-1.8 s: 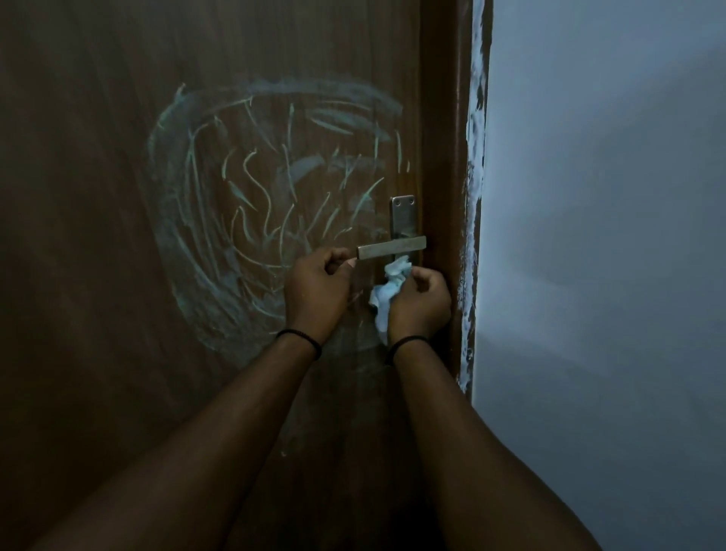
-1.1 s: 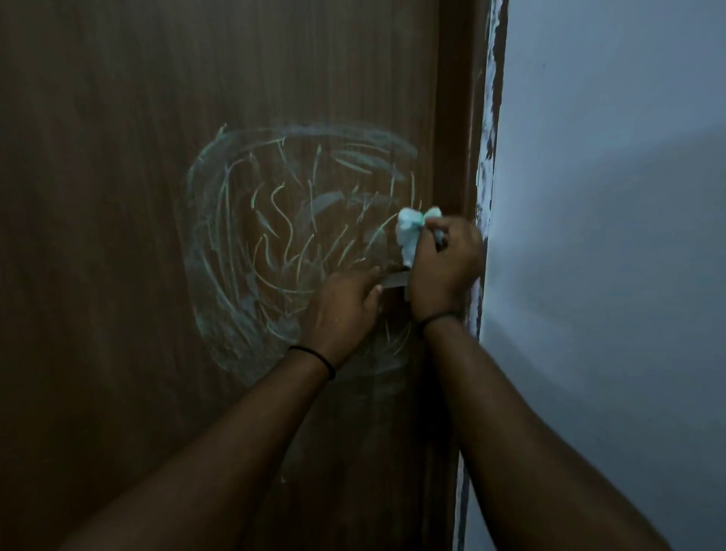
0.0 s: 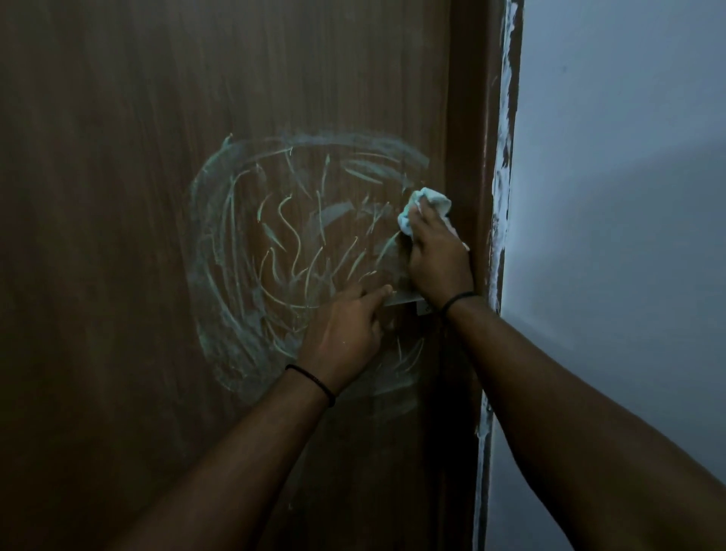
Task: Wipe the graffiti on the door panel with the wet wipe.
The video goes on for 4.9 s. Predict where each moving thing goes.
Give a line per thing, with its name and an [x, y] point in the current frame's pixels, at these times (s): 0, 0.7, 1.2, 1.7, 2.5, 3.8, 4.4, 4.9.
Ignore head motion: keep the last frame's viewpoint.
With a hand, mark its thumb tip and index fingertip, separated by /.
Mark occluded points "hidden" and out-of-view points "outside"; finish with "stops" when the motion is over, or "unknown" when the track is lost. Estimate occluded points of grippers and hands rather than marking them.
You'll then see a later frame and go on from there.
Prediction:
white wet wipe: [424, 207] [433, 194] [413, 160] [437, 159] [400, 156] [393, 192] [384, 173] [400, 143]
left hand: [372, 309]/[390, 279] [381, 311]/[390, 280] [382, 307]/[388, 282] [377, 311]/[389, 280] [369, 318]/[384, 276] [245, 276]/[225, 236] [217, 281]/[179, 231] [206, 261]/[166, 208]
right hand: [420, 234]/[417, 200] [420, 218]/[426, 183] [397, 191]/[401, 153] [422, 186]/[427, 152] [387, 185]/[386, 150] [391, 208]/[383, 192] [375, 204]/[366, 171] [394, 175]/[389, 135]

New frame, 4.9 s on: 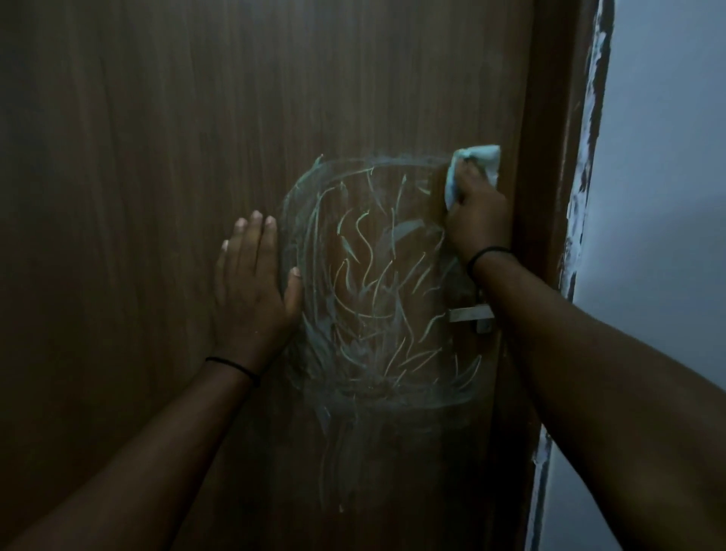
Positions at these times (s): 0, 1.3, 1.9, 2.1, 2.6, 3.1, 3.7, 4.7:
white wet wipe: [474, 166] [436, 164] [413, 153] [388, 160] [386, 147] [338, 169] [312, 177] [303, 187]
left hand: [292, 269]/[263, 220] [272, 245]/[244, 193] [250, 213]/[232, 160] [245, 211]/[231, 161] [238, 184]/[210, 126] [232, 185]/[206, 126] [229, 191]/[203, 133] [226, 195]/[201, 137]
right hand: [465, 196]/[462, 158] [416, 195]/[416, 154] [386, 181]/[390, 142] [374, 200]/[368, 156] [354, 180]/[355, 137] [325, 205]/[311, 167] [303, 208]/[289, 187] [297, 202]/[291, 197]

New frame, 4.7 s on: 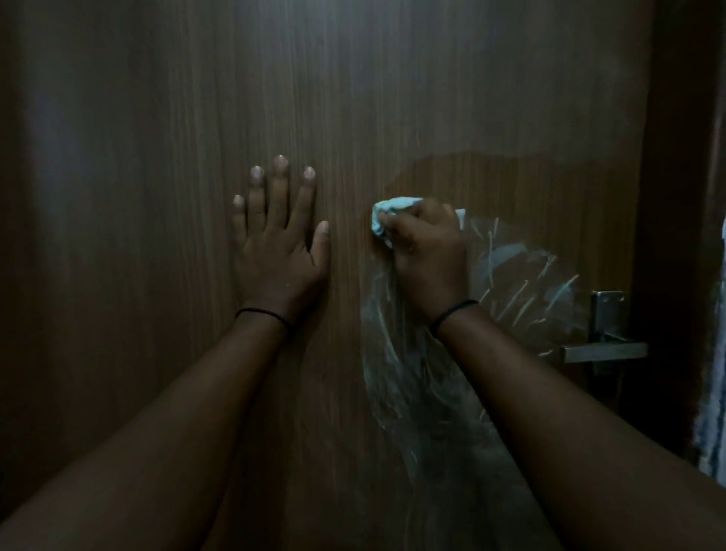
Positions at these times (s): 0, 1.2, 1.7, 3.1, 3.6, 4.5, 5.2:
white wet wipe: [397, 212] [393, 287] [427, 221] [541, 242] [552, 245] [486, 259] [420, 289]
left hand: [320, 224]/[300, 169] [306, 252]/[289, 200] [307, 249]/[289, 199] [338, 240]/[304, 193] [337, 241]/[303, 194] [335, 247]/[305, 201] [332, 258]/[305, 211]
right hand: [391, 228]/[384, 223] [387, 326]/[369, 301] [410, 258]/[395, 220] [534, 264]/[523, 236] [557, 256]/[549, 240] [487, 268]/[482, 256] [425, 307]/[415, 300]

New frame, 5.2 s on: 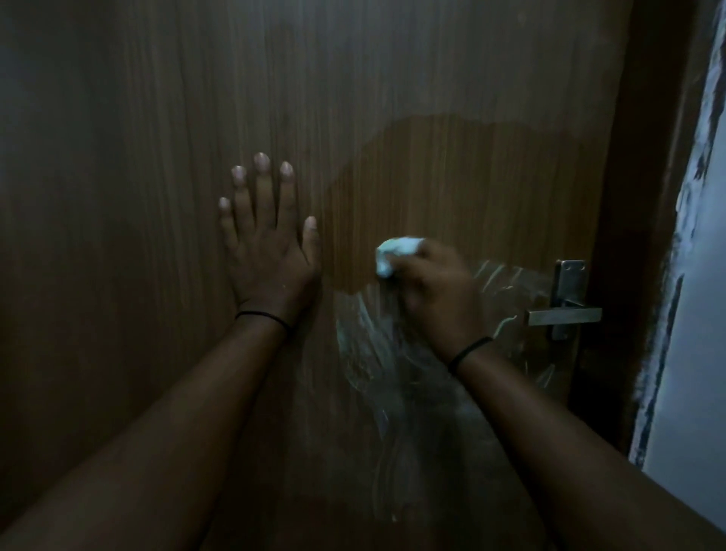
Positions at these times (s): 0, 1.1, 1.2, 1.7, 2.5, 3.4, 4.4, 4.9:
white wet wipe: [395, 252] [374, 298] [352, 320] [374, 347] [398, 362] [402, 378] [407, 344] [438, 281]
left hand: [306, 219]/[278, 168] [292, 221]/[272, 173] [290, 222]/[272, 174] [291, 256]/[267, 204] [286, 279]/[260, 229] [284, 307]/[255, 261] [310, 271]/[280, 221] [310, 273]/[280, 224]
right hand: [399, 270]/[389, 263] [376, 321]/[372, 302] [355, 347]/[349, 329] [378, 372]/[372, 351] [400, 378]/[392, 363] [406, 395]/[398, 383] [415, 360]/[405, 353] [441, 295]/[433, 283]

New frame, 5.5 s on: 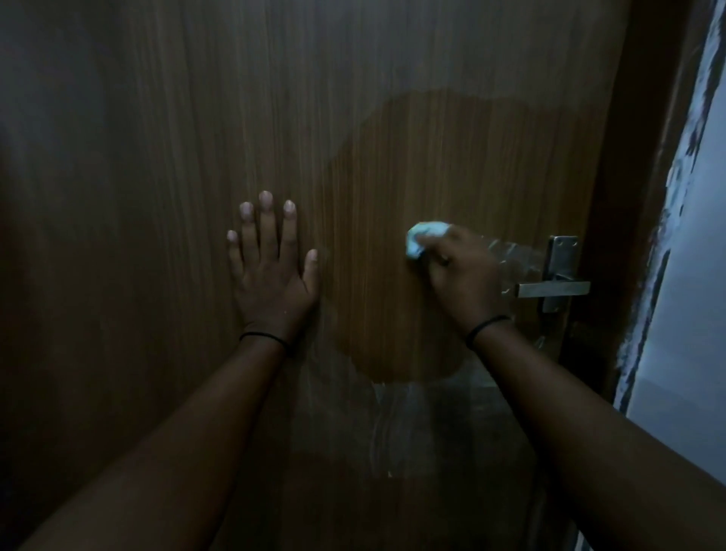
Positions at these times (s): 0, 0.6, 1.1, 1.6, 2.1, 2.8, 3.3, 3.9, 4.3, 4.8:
white wet wipe: [424, 236] [339, 323] [334, 181] [384, 286] [468, 248] [497, 247] [467, 282] [526, 279] [528, 276] [528, 273]
left hand: [310, 250]/[281, 202] [290, 249]/[277, 206] [285, 252]/[275, 208] [289, 256]/[275, 213] [318, 210]/[292, 166] [325, 215]/[294, 172] [324, 220]/[294, 176] [326, 223]/[295, 178] [322, 223]/[294, 178] [319, 230]/[294, 184]
right hand: [432, 254]/[423, 236] [341, 343]/[334, 328] [339, 208]/[332, 187] [396, 300]/[384, 288] [453, 289]/[457, 244] [460, 267]/[492, 245] [422, 315]/[455, 278] [489, 308]/[517, 279] [492, 309]/[509, 280] [489, 304]/[520, 271]

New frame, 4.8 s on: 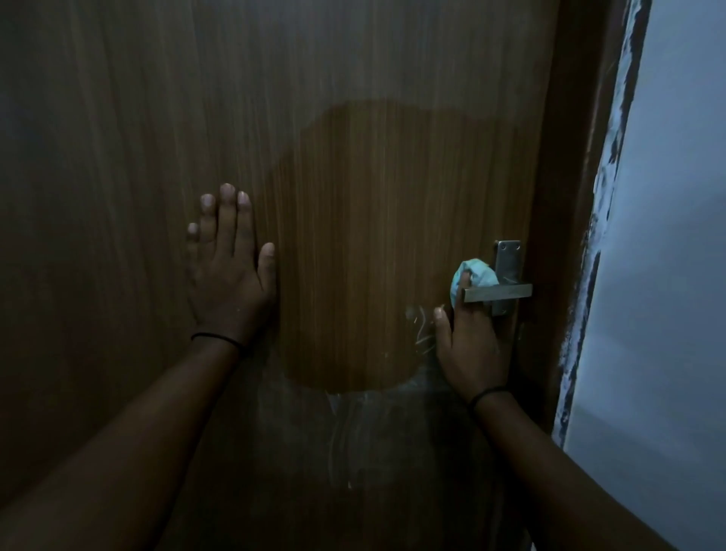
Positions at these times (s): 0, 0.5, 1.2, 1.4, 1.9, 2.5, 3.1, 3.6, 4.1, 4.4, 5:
white wet wipe: [474, 277] [472, 299] [417, 316] [456, 313] [424, 332] [382, 352] [345, 407] [258, 303] [248, 342] [384, 385] [394, 398]
left hand: [263, 240]/[233, 194] [264, 245]/[234, 199] [265, 253]/[235, 208] [267, 259]/[238, 213] [259, 272]/[236, 226] [258, 302]/[233, 257] [230, 352]/[210, 308] [221, 355]/[205, 309] [217, 360]/[202, 314] [258, 394]/[239, 347] [293, 395]/[264, 349]
right hand: [439, 309]/[468, 275] [441, 330]/[461, 299] [387, 353]/[404, 310] [420, 341]/[449, 303] [395, 369]/[414, 326] [354, 388]/[370, 351] [347, 418]/[338, 410] [259, 319]/[254, 309] [250, 364]/[244, 351] [386, 398]/[380, 390] [396, 407]/[390, 397]

